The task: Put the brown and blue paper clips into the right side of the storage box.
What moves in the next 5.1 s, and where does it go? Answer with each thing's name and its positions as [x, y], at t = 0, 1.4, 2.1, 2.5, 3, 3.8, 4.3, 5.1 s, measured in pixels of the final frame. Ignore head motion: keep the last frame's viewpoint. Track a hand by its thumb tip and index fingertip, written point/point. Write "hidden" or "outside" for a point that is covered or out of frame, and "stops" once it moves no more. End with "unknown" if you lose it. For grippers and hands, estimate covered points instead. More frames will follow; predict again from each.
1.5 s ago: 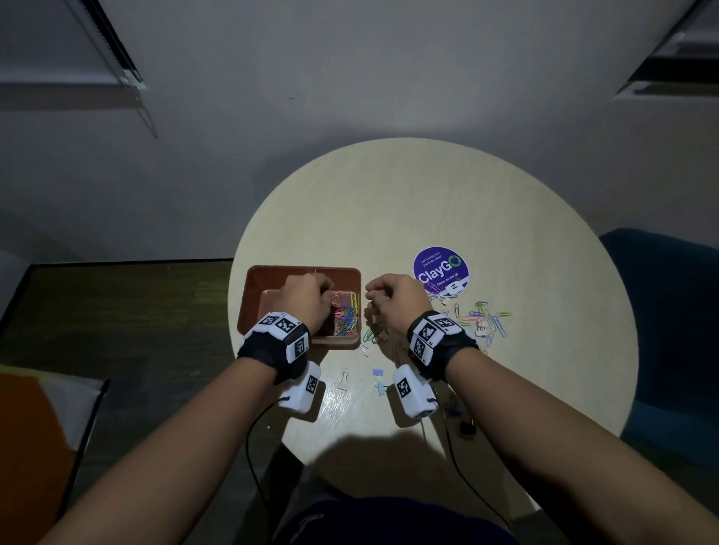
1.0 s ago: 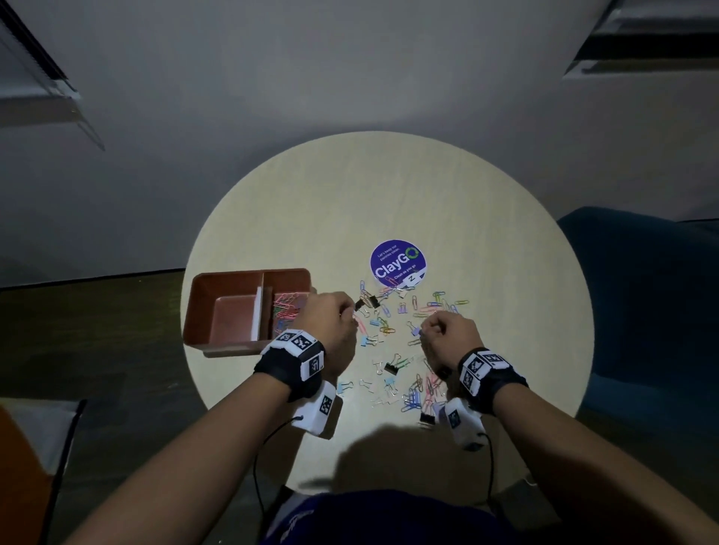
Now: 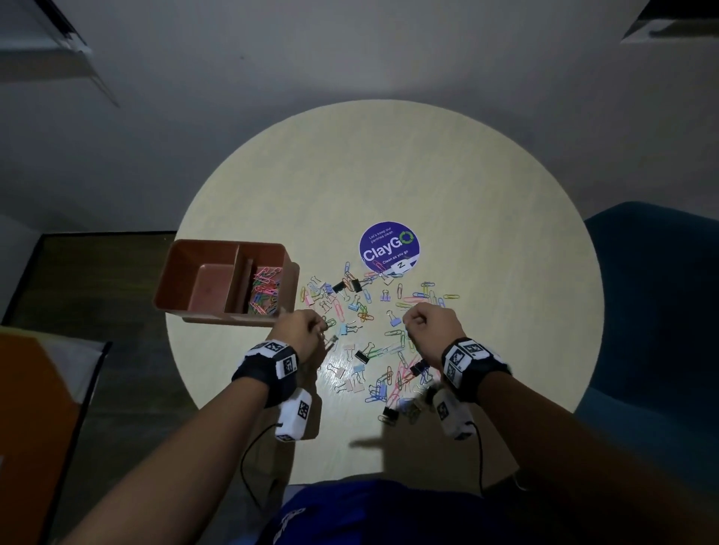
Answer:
green and pale paper clips: [374, 349] [374, 349] [377, 352] [379, 348] [380, 352] [390, 334] [341, 290] [260, 266]
brownish paper clip: [327, 324] hidden hidden [329, 321] [327, 320] [323, 317] [314, 299] [229, 265]
left hand: [313, 323]/[324, 326] [323, 328]/[335, 322] [323, 324]/[331, 320] [316, 322]/[323, 320] [319, 326]/[326, 324] [318, 323]/[322, 319] [309, 293]/[311, 294] [232, 266]/[233, 252]
right hand: [418, 322]/[407, 328] [392, 340]/[384, 339] [389, 348]/[388, 346] [394, 345]/[388, 342] [392, 352]/[391, 349] [393, 340]/[403, 347] [341, 298]/[346, 304] [253, 278]/[260, 276]

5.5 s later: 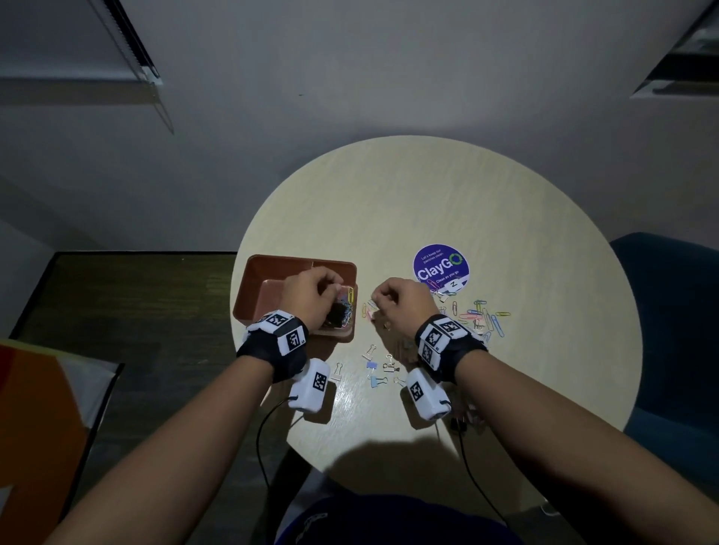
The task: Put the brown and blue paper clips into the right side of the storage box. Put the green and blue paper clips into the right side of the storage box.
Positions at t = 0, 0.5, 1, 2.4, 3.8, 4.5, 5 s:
green and pale paper clips: [339, 292] [336, 307] hidden hidden hidden hidden hidden
left hand: [336, 282]/[339, 282] [383, 333]/[388, 332] [395, 330]/[392, 307] [451, 333]/[451, 323] [441, 335]/[438, 330] stops
right hand: [377, 295]/[376, 300] [471, 337]/[466, 344] [501, 330]/[499, 316] [498, 332]/[492, 333] [508, 343]/[511, 347] [497, 345]/[495, 335] [497, 349]/[496, 346]

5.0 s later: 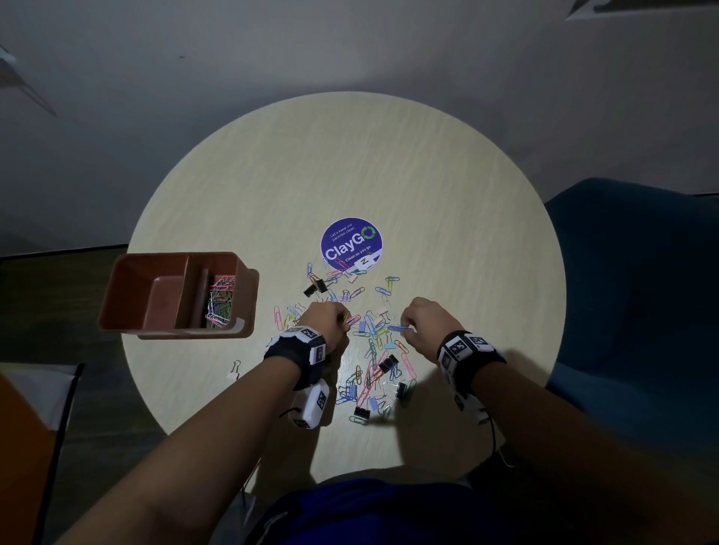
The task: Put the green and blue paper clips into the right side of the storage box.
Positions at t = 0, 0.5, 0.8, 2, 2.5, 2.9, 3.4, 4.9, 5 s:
pink paper clips: [353, 320] [353, 321] [353, 320] [192, 288] hidden hidden hidden hidden hidden
blue paper clips: [398, 328] [395, 330] [395, 326] [209, 299] hidden hidden hidden hidden hidden
left hand: [344, 321]/[345, 316] [344, 322]/[346, 317] [344, 320]/[348, 318] [177, 272]/[189, 264] [247, 287]/[254, 287] [280, 327]/[289, 317] [267, 341]/[280, 326] [279, 330]/[279, 331] [272, 332]/[277, 335]
right hand: [403, 329]/[405, 325] [409, 331]/[406, 330] [408, 329]/[401, 331] [214, 276]/[219, 274] [328, 296]/[325, 304] [404, 325]/[393, 329] [400, 330]/[391, 333] [397, 338]/[388, 342] [397, 338]/[387, 342]

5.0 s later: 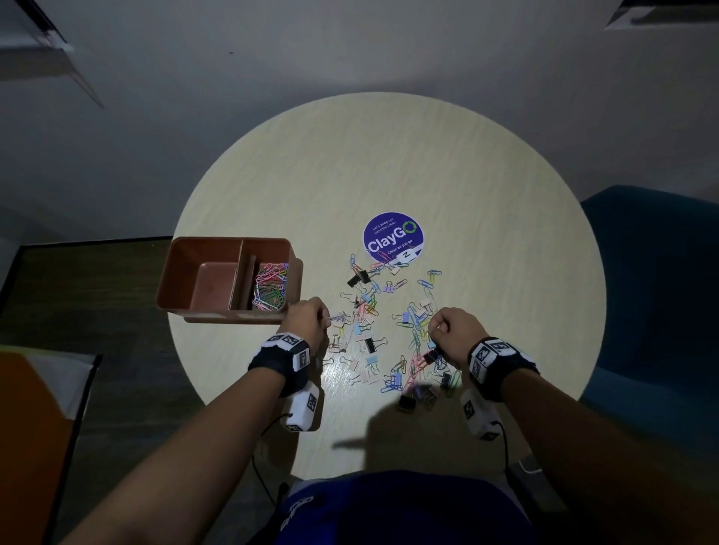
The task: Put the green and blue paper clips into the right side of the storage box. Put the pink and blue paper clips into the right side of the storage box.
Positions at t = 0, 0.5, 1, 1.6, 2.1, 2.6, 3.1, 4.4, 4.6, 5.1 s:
pale pink paper clip: [335, 318] [324, 330] hidden hidden [334, 327] stops
right hand: [441, 330]/[433, 333] [439, 331]/[432, 333] [439, 329]/[434, 333] [439, 330]/[434, 334] [409, 331]/[409, 328] [428, 332]/[430, 334] [428, 327]/[418, 328] [399, 333]/[398, 332] [392, 343]/[396, 333] [398, 341]/[403, 340]

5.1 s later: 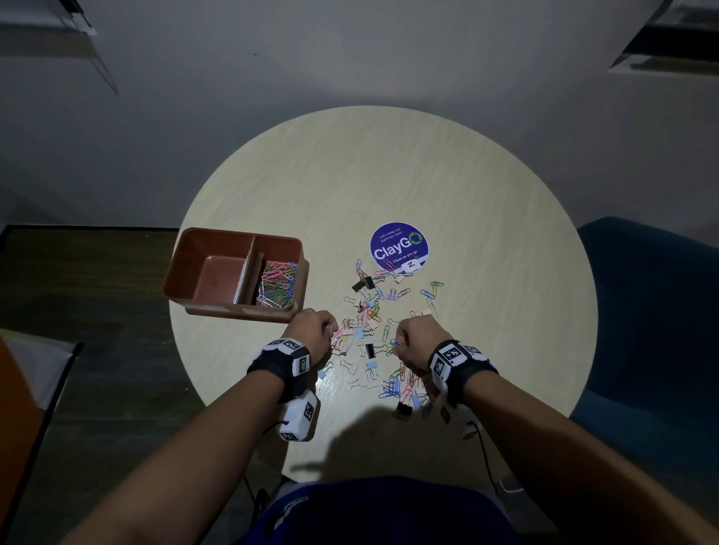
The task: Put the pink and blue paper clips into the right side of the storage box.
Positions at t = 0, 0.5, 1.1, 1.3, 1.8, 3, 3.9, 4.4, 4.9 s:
pale pink paper clip: [337, 331] [336, 332] [341, 322] [335, 300] [273, 256] [314, 275] hidden hidden hidden
yellow-green and blue paper clips: [394, 343] [395, 343] [394, 327] [379, 300] [297, 254] [333, 275] hidden hidden hidden
small blue binder clip: hidden hidden hidden [385, 298] [310, 249] [342, 268] [406, 322] stops
left hand: [326, 327]/[335, 333] [328, 328]/[336, 333] [330, 317]/[340, 324] [339, 301]/[345, 301] [267, 255]/[274, 252] [307, 274]/[315, 270] [339, 300]/[346, 300] [372, 319]/[374, 312] [374, 317]/[375, 311]
right hand: [398, 347]/[405, 346] [402, 349]/[402, 348] [407, 329]/[405, 334] [386, 312]/[388, 311] [304, 261]/[308, 257] [341, 279]/[343, 277] [420, 308]/[412, 314] [401, 327]/[397, 331] [402, 326]/[392, 321]

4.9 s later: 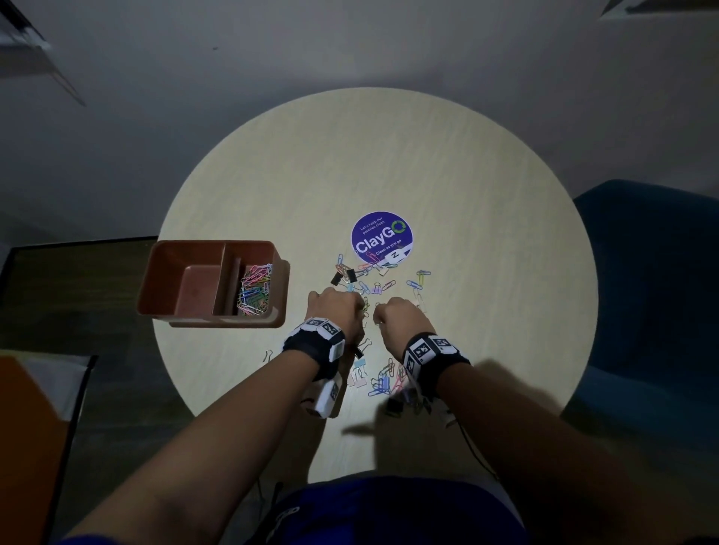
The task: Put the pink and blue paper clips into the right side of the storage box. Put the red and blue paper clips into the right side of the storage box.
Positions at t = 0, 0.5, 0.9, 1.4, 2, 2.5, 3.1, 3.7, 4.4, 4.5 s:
yellow paper clip: hidden hidden [361, 310] [328, 310] [338, 317] hidden hidden hidden hidden hidden
dark blue paper clips: [380, 385] [380, 385] [381, 381] [384, 358] [395, 335] [394, 330] [411, 318] [416, 303] [417, 323] [416, 323]
left hand: [358, 315]/[360, 308] [359, 320]/[367, 311] [352, 307]/[355, 305] [322, 316]/[327, 309] [331, 315]/[337, 316] [350, 321]/[351, 318] [351, 315]/[350, 313] [352, 327]/[350, 324] [350, 321]/[351, 321] [353, 321]/[352, 320]
right hand: [388, 322]/[378, 316] [405, 339]/[392, 344] [394, 362]/[386, 363] [402, 346]/[397, 350] [413, 329]/[401, 331] [411, 329]/[404, 330] [429, 312]/[418, 312] [432, 298]/[424, 297] [428, 327]/[422, 322] [425, 328]/[420, 320]

